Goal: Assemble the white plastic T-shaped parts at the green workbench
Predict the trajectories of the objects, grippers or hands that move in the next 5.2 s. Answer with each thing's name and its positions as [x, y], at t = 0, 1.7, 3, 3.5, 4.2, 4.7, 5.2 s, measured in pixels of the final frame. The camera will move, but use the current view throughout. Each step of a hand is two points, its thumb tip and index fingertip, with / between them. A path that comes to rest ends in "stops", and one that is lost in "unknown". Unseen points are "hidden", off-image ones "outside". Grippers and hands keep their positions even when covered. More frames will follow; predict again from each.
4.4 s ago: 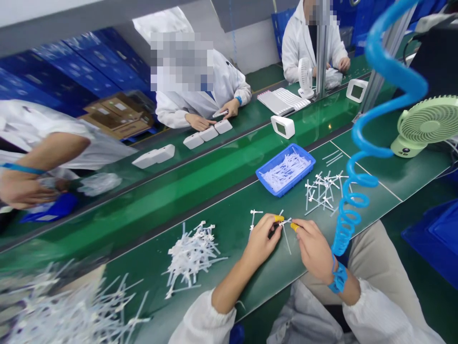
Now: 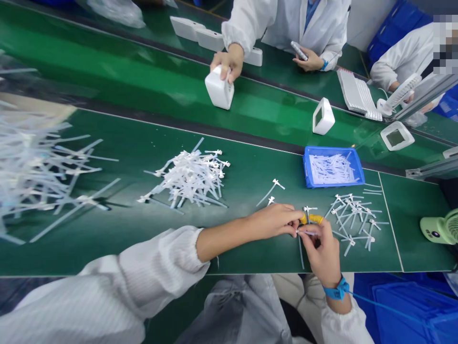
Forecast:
white plastic T-shaped part with tubes: [298, 231] [299, 234] [296, 235] [303, 223] [308, 230] [305, 230] [304, 230]
short translucent plastic tube: [307, 232] hidden hidden [310, 221] hidden hidden hidden
left hand: [297, 235]/[294, 231] [294, 234]/[298, 231] [295, 235]/[299, 229] [299, 225]/[299, 223] [306, 231]/[305, 231] stops

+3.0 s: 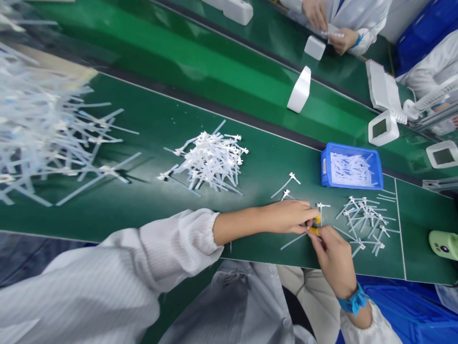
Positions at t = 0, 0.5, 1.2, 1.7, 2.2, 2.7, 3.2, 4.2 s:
white plastic T-shaped part with tubes: [308, 231] [320, 222] [328, 230] [325, 230] [324, 230] [326, 234] [327, 234] [328, 218]
left hand: [306, 230]/[311, 226] [312, 222]/[312, 220] [320, 229]/[318, 229] [318, 226]/[316, 228] [319, 225]/[315, 228] [319, 230]/[315, 229] [320, 232]/[313, 231] [325, 213]/[317, 213]
right hand: [313, 233]/[313, 244] [331, 237]/[323, 235] [323, 232]/[315, 229] [320, 231]/[312, 235] [319, 230]/[312, 236] [323, 233]/[315, 229] [321, 232]/[312, 234] [296, 242]/[293, 248]

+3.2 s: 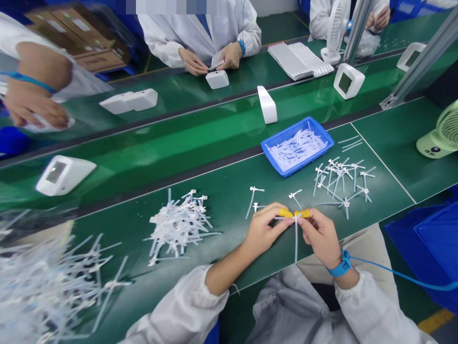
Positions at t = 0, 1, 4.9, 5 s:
white plastic T-shaped part with tubes: [296, 218] [286, 202] [313, 187] [313, 187]
left hand: [294, 219]/[291, 221] [288, 200]/[285, 204] unknown
right hand: [297, 218]/[296, 223] [284, 240]/[284, 246] [302, 219]/[299, 211] [304, 221]/[301, 212]

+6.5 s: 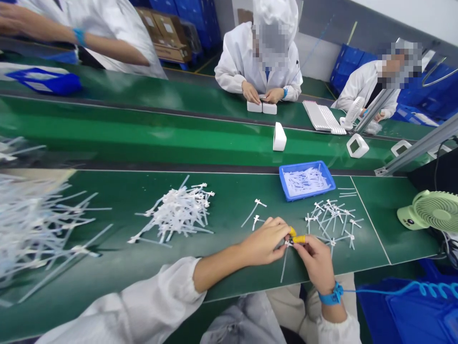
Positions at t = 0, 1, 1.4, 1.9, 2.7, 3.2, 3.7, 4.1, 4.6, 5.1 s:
left hand: [284, 246]/[287, 243] [286, 247]/[294, 236] [288, 247]/[292, 238] [289, 248]/[288, 243] [290, 248]/[295, 237] [291, 247]/[294, 236] [292, 246]/[289, 240] [291, 248]/[287, 242] [290, 247]/[288, 242] [291, 238]/[287, 237]
right hand: [295, 244]/[294, 249] [296, 246]/[293, 251] [295, 246]/[293, 243] [294, 246]/[294, 243] [292, 246]/[296, 250] [291, 246]/[292, 255] [292, 247]/[290, 250] [292, 245]/[293, 254] [295, 247]/[293, 250] [295, 242]/[291, 240]

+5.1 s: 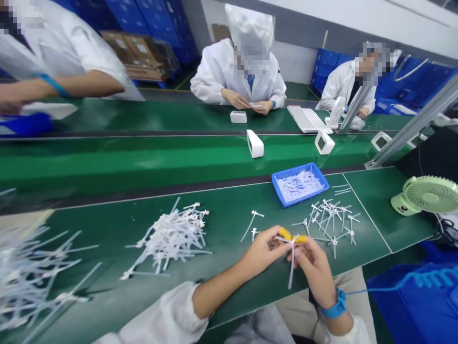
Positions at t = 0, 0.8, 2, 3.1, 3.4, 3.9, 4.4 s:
white plastic T-shaped part with tubes: [293, 243] [292, 247] [291, 242] [291, 216] stops
white plastic T-shaped part with tubes: [255, 230] [255, 230] [255, 230] [267, 247] [260, 252] [284, 248] [288, 249]
left hand: [293, 244]/[289, 243] [294, 245]/[291, 252] [289, 241]/[288, 243] [263, 248]/[267, 245] [258, 245]/[260, 253] [274, 245]/[285, 245] [280, 254]/[284, 253]
right hand: [297, 247]/[294, 245] [294, 247]/[293, 256] [299, 242]/[292, 251] [303, 246]/[293, 255] [303, 245]/[294, 254] [304, 243]/[294, 250] [284, 193]/[281, 198]

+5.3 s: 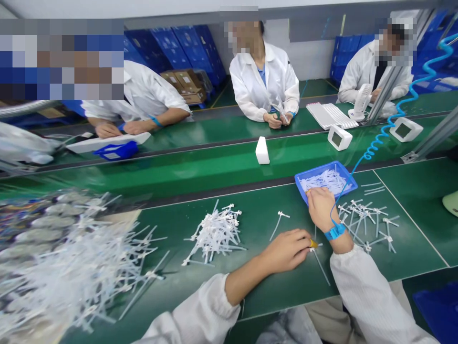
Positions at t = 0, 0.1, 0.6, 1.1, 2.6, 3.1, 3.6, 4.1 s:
short translucent plastic tube: hidden hidden [316, 191] [315, 192] [320, 259] [321, 258] [320, 258] [317, 255]
left hand: [308, 250]/[311, 251] [308, 250]/[312, 251] [309, 252]/[313, 251] [307, 251]/[313, 252] [313, 261]/[310, 253] stops
right hand: [310, 193]/[306, 199] [312, 192]/[305, 197] [318, 189]/[310, 189] [315, 192]/[311, 191] [319, 255]/[321, 263] [318, 257]/[317, 259] [316, 256]/[322, 264] [315, 255]/[315, 262]

